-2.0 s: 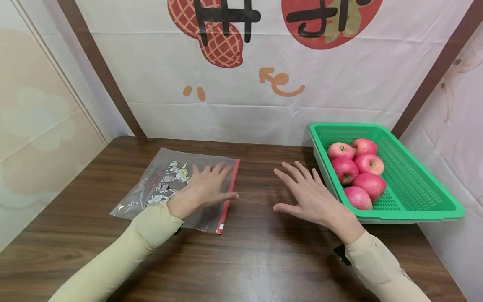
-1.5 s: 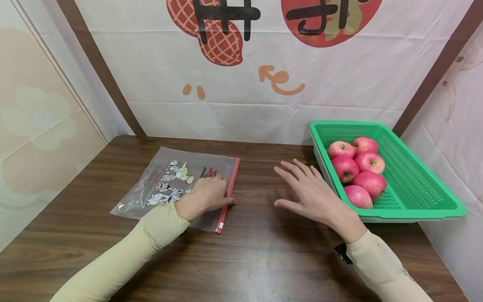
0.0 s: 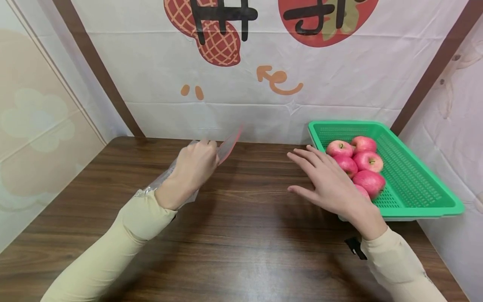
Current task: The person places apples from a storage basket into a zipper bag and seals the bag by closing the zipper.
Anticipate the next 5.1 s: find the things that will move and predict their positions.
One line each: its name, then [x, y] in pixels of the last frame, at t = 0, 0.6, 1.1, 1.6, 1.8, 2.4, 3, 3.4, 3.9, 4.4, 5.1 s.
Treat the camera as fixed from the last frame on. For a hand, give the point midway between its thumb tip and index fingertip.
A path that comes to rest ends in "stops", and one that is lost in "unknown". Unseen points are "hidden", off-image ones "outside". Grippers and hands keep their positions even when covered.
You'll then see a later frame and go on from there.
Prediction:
clear zipper bag with red seal: [198, 168] [209, 132] [218, 144] [221, 147] [221, 147] [219, 152] [222, 156] [219, 163] [219, 165] stops
red apple: [361, 193] [361, 193] [361, 193] [361, 193] [361, 193] [354, 192] [353, 192] [353, 189] [354, 163] [333, 140] [285, 133]
left hand: [199, 155] [190, 108] [198, 125] [202, 134] [202, 134] [207, 139] [210, 143] [209, 144] [210, 144] [210, 145] [213, 147]
right hand: [279, 172] [310, 159] [329, 161] [331, 176] [333, 184] [336, 193] [336, 195] [337, 192] [339, 164] [319, 142] [271, 137]

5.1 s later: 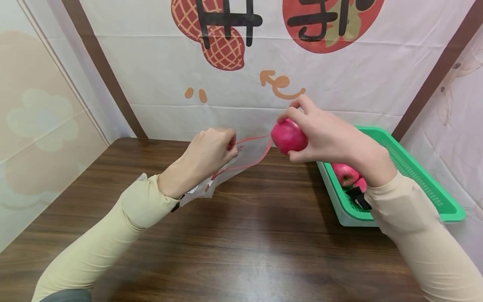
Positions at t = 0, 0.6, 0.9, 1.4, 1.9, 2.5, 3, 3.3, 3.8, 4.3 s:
clear zipper bag with red seal: [223, 170] [223, 175] [225, 175] [225, 176] [233, 176] stops
red apple: [289, 136] [264, 147] [259, 149] [257, 147] [225, 189] stops
left hand: [217, 149] [224, 151] [227, 150] [228, 144] [228, 139] [219, 134] stops
right hand: [275, 140] [251, 151] [247, 152] [243, 149] [244, 137] [278, 130] [311, 128] [319, 129] [326, 137] [326, 143]

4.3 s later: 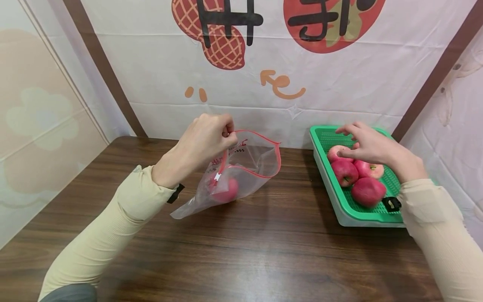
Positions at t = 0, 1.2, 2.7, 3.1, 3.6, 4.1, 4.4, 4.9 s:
red apple: [345, 173] [345, 173] [341, 172] [343, 173] [344, 171] [343, 166] [342, 159] [337, 150]
right hand: [326, 143] [322, 159] [325, 173] [326, 172] [330, 169] [329, 163] [329, 156] [324, 146]

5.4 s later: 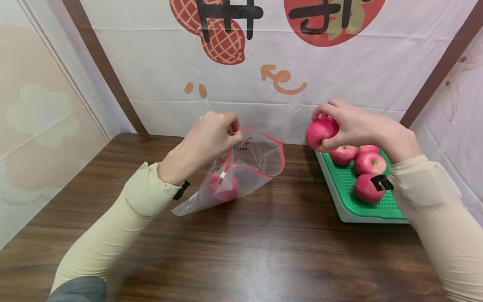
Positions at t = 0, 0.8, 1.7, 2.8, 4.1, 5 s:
red apple: [322, 134] [291, 137] [271, 145] [236, 178] stops
left hand: [224, 136] [226, 136] [227, 135] [224, 126] [220, 126] [218, 126]
right hand: [309, 133] [278, 137] [257, 148] [254, 133] [309, 130] [324, 137]

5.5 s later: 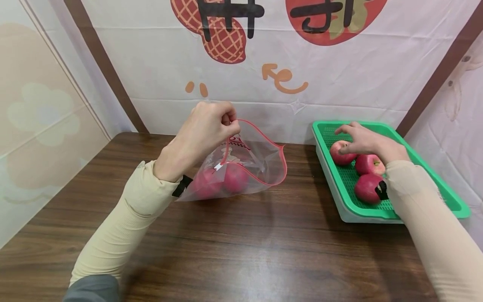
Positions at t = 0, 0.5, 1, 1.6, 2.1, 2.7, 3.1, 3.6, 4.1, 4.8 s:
red apple: [343, 153] [341, 153] [340, 153] [340, 152] [343, 143] [342, 126] [338, 123] [330, 118] [312, 113] [293, 116]
right hand: [327, 143] [325, 151] [326, 152] [326, 153] [330, 143] [328, 126] [324, 123] [316, 118] [299, 114] [279, 119]

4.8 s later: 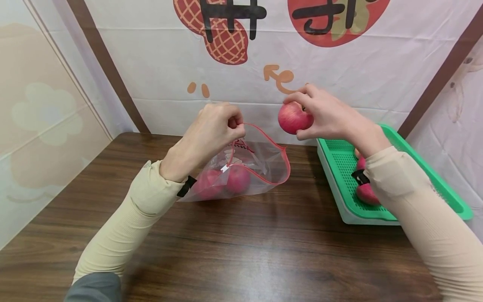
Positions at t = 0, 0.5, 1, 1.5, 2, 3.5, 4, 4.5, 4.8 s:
red apple: [295, 117] [283, 123] [273, 134] [266, 143] [257, 150] [251, 184] stops
right hand: [282, 120] [269, 125] [260, 138] [252, 146] [242, 155] [307, 124] [329, 130] [340, 138] [346, 145]

